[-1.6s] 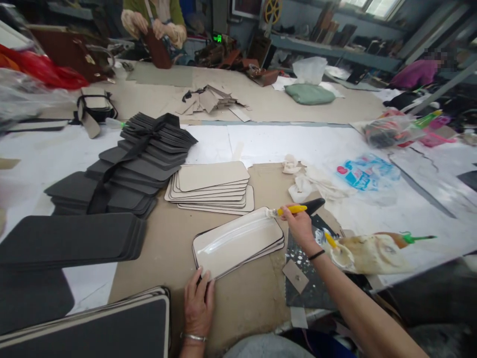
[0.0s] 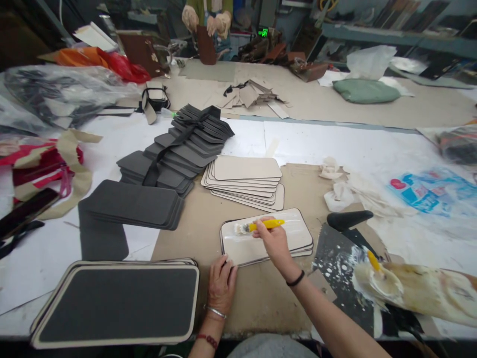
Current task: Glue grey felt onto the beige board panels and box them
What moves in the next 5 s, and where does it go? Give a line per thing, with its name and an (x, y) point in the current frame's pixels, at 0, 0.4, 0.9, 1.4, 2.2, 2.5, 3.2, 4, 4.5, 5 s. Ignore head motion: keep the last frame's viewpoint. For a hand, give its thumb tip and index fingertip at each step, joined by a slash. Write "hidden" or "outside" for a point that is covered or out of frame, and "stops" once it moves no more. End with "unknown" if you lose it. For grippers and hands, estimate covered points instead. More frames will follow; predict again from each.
yellow-handled glue brush: (260, 226) (287, 227) (306, 238) (315, 250) (284, 240) (245, 234) (332, 231) (336, 249) (247, 225) (273, 253)
right hand: (257, 220)/(259, 223) (281, 221)/(282, 224) (301, 233)/(302, 235) (315, 244)/(313, 245) (275, 237)/(275, 240) (247, 229)/(245, 233) (329, 225)/(326, 227) (333, 244)/(327, 243) (245, 219)/(246, 221) (273, 245)/(275, 247)

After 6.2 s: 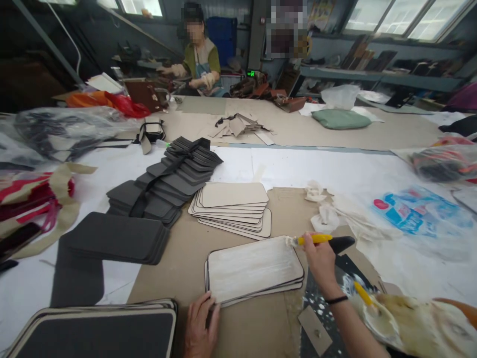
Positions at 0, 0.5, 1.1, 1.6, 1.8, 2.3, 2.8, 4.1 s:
yellow-handled glue brush: (309, 240) (271, 194) (268, 191) (251, 199) (246, 217) (265, 243) (295, 264) (294, 250)
grey felt sheet: (113, 236) (113, 236) (113, 236) (113, 236) (112, 234) (84, 210) (207, 265) (249, 265)
left hand: (215, 306)/(214, 299) (229, 253)/(226, 244) (216, 226)/(219, 227) (157, 235)/(147, 228) (143, 245)/(140, 235) (60, 230)/(67, 227) (67, 325)/(110, 261) (214, 276)/(210, 285)
right hand: (301, 231)/(300, 236) (266, 195)/(268, 201) (262, 192)/(266, 197) (245, 199)/(248, 205) (238, 216)/(240, 222) (255, 243)/(257, 250) (289, 230)/(279, 241) (287, 251)/(292, 254)

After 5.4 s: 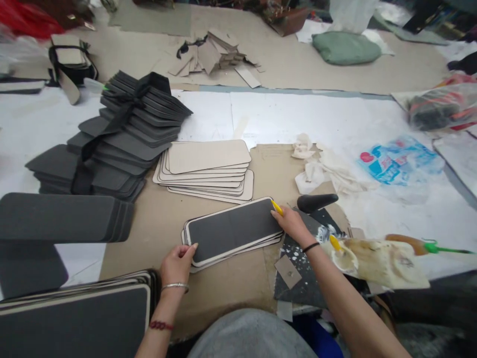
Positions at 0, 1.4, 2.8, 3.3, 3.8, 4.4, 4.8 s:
yellow-handled glue brush: (279, 211) (289, 216) (256, 263) (259, 262) (282, 260) (287, 222) (287, 220)
grey felt sheet: (233, 230) (237, 230) (231, 232) (214, 224) (196, 216) (233, 230) (237, 228)
beige board panel: (233, 231) (241, 227) (230, 230) (211, 222) (191, 214) (233, 230) (238, 228)
left hand: (196, 244)/(191, 253) (184, 250)/(185, 249) (191, 243)/(178, 245) unknown
right hand: (273, 212)/(275, 215) (278, 218)/(282, 226) (255, 259)/(246, 250) (261, 257)/(249, 241) (273, 227)/(272, 236) (274, 223)/(278, 226) (273, 223)/(278, 227)

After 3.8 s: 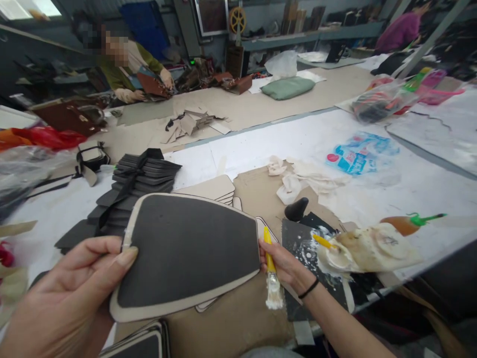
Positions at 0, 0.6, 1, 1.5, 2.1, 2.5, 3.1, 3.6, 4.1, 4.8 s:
yellow-handled glue brush: (271, 268) (276, 234) (276, 233) (273, 231) (276, 234) (276, 235) (215, 280) (166, 337) (211, 259) (279, 226)
grey felt sheet: (192, 250) (233, 257) (236, 254) (232, 258) (232, 258) (236, 256) (154, 314) outside stops
beige board panel: (191, 252) (232, 258) (235, 256) (231, 259) (231, 259) (235, 257) (150, 318) outside stops
right hand: (256, 240)/(259, 249) (265, 238)/(270, 240) (265, 239)/(271, 242) (264, 239)/(270, 241) (265, 241)/(270, 240) (264, 241)/(271, 239) (197, 294)/(213, 282) (152, 350)/(163, 354) (201, 249)/(207, 256) (269, 225)/(273, 226)

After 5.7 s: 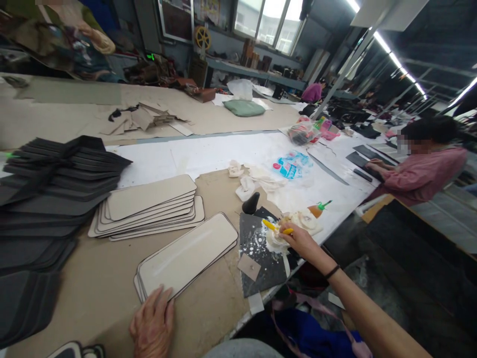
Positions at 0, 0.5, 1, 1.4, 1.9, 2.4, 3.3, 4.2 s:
yellow-handled glue brush: (283, 232) (289, 238) (276, 231) (166, 253) (184, 238) (226, 213) (174, 269) (186, 271)
left hand: (167, 303)/(169, 289) (167, 301)/(169, 290) (160, 308)/(164, 297) (157, 311)/(163, 298) (156, 309)/(162, 297) (161, 307)/(164, 295) (157, 309)/(160, 301) (156, 311)/(157, 305)
right hand: (281, 234)/(280, 235) (287, 239)/(286, 238) (259, 230)/(261, 230) (160, 249)/(169, 248) (175, 234)/(183, 235) (221, 210)/(224, 213) (168, 273)/(168, 275) (185, 265)/(187, 267)

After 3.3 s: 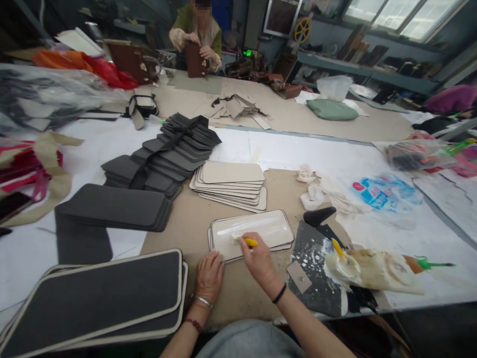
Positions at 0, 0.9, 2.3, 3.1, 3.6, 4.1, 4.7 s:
yellow-handled glue brush: (246, 241) (253, 247) (235, 232) (277, 220) (260, 237) (299, 226) (300, 202)
right hand: (242, 241)/(240, 243) (254, 242)/(253, 244) (232, 227)/(234, 229) (270, 215)/(272, 219) (253, 233)/(253, 236) (294, 221)/(294, 223) (295, 198)/(295, 201)

